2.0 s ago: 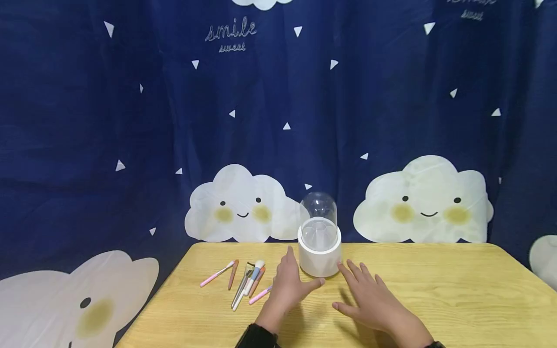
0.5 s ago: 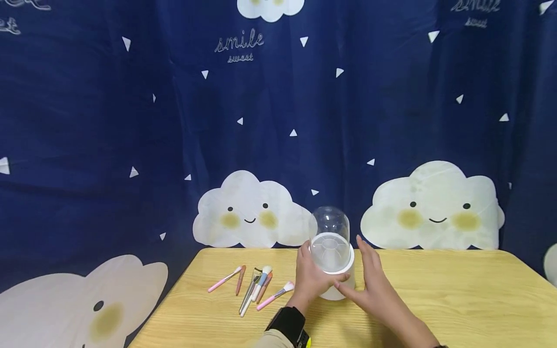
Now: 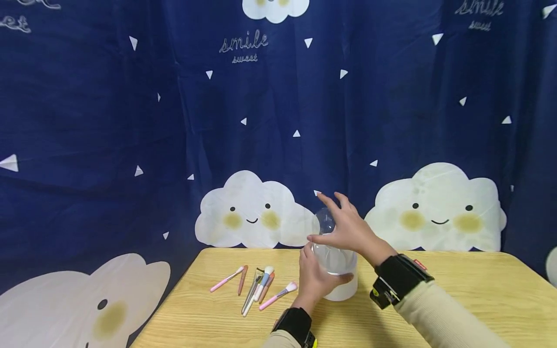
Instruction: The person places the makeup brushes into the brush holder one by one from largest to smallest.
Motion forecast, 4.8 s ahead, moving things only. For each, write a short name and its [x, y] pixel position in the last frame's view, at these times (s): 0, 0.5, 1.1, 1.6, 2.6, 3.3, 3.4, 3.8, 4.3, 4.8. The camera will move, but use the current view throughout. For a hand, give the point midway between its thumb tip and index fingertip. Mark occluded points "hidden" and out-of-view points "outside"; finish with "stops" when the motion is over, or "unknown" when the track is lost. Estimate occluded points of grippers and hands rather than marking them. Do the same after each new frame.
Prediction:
clear dome lid: [333, 236] [332, 231] [332, 225] [380, 210] [385, 258] [382, 258] [382, 257] stops
left hand: [334, 255] [334, 254] [333, 253] [333, 255] [334, 256] [328, 258] [328, 258] [328, 257] [327, 257] [290, 253]
right hand: [318, 217] [315, 224] [319, 211] [366, 196] [369, 241] [368, 233] [364, 237] [348, 252] stops

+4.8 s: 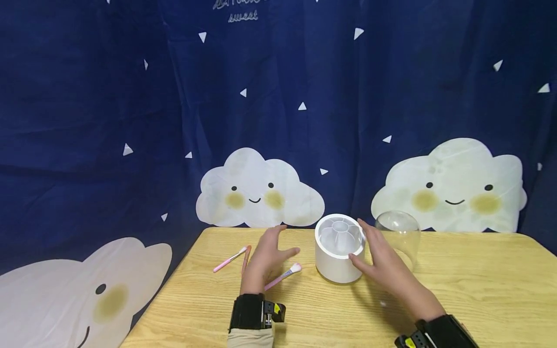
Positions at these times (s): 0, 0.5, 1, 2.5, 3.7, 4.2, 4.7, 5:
large gold makeup brush: [257, 270] [257, 270] [255, 264] [355, 236] [366, 229] stops
left hand: [294, 239] [258, 270] [255, 266] [356, 241] [331, 244] [334, 251] [333, 252] [330, 255]
right hand: [356, 237] [358, 235] [357, 237] [358, 230] [371, 225] stops

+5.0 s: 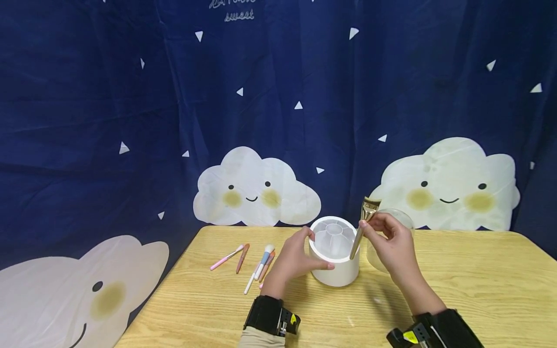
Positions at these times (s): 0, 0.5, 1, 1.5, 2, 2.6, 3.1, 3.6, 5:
large gold makeup brush: [361, 228] [360, 228] [358, 223] [342, 203] [337, 215] [339, 222] [339, 225] [337, 226] [335, 228]
left hand: [325, 253] [333, 241] [332, 240] stops
right hand: [365, 222] [364, 222] [363, 215] [345, 199] [340, 211] [342, 221] [343, 226] stops

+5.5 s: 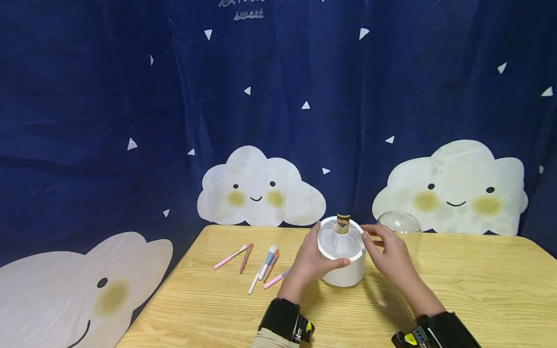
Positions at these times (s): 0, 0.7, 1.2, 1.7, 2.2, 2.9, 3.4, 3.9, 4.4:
blue and white makeup brush: [268, 261] [268, 261] [268, 261] [268, 261] [269, 260] [270, 258] [276, 243] [294, 230] [313, 223]
left hand: [335, 240] [333, 238] [329, 237] [310, 237] [268, 261] [266, 266] [276, 250] [296, 235] [316, 228]

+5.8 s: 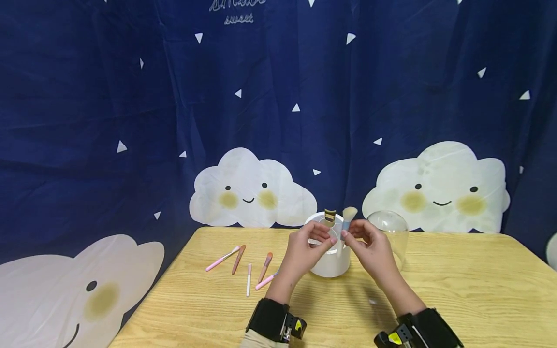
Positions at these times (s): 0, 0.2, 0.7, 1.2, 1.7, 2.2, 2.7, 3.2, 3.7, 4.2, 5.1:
blue and white makeup brush: [345, 230] [350, 227] [351, 227] [352, 226] [354, 225] [355, 225] [355, 225] [354, 225] [350, 227] stops
left hand: [334, 234] [317, 228] [314, 240] [319, 249] [319, 251] [314, 239] [312, 234] [312, 230] [320, 239] [323, 240] [328, 242]
right hand: [346, 230] [351, 228] [353, 227] [354, 226] [355, 225] [358, 225] [357, 225] [357, 226] [354, 227] stops

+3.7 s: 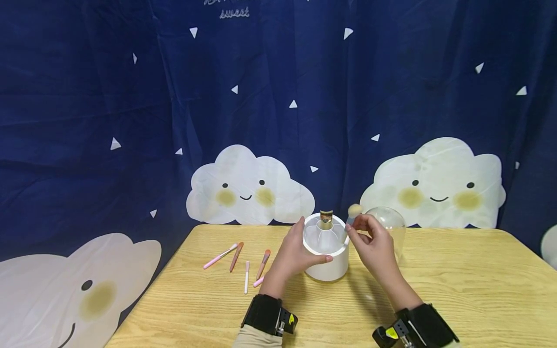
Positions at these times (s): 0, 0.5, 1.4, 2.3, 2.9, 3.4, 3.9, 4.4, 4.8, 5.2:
blue and white makeup brush: [348, 224] [348, 225] [347, 227] [344, 231] stops
right hand: [351, 224] [351, 225] [350, 227] [347, 230] [347, 233] stops

